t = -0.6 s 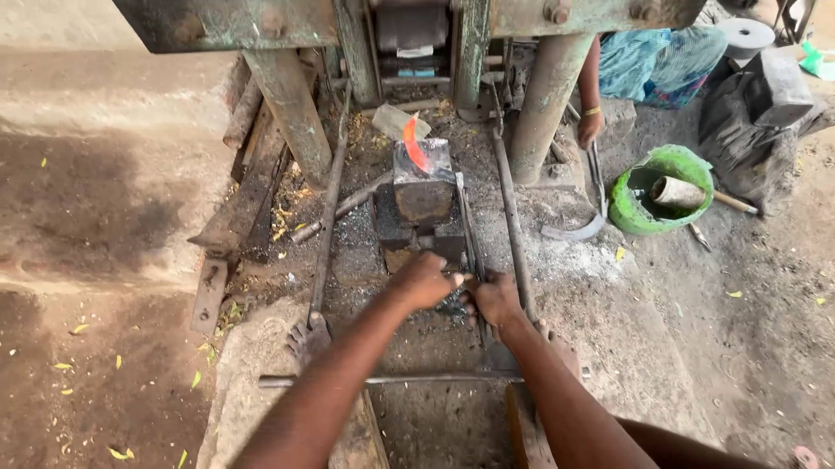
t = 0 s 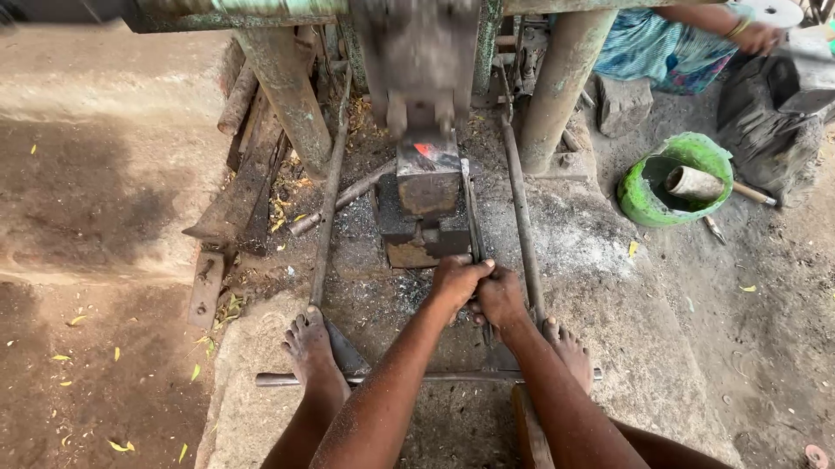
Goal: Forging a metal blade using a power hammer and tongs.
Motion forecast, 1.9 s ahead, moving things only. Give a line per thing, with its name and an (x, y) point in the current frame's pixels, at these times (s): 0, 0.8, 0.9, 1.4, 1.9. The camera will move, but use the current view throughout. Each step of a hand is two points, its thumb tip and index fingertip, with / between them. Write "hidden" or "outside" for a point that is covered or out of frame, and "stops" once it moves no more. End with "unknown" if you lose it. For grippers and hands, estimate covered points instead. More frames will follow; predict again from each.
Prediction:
long metal tongs: (472, 228) (469, 214) (471, 213) (480, 224) (492, 234)
red-hot curved blade: (424, 151) (416, 132) (415, 130) (414, 133) (429, 167)
left hand: (490, 264)/(485, 274) (484, 254)/(485, 263) (485, 255)/(487, 264) (498, 263)/(500, 273) (517, 274)/(519, 287)
right hand: (476, 279)/(467, 281) (471, 266)/(465, 273) (472, 268)/(466, 274) (483, 275)/(476, 280) (500, 285)/(500, 298)

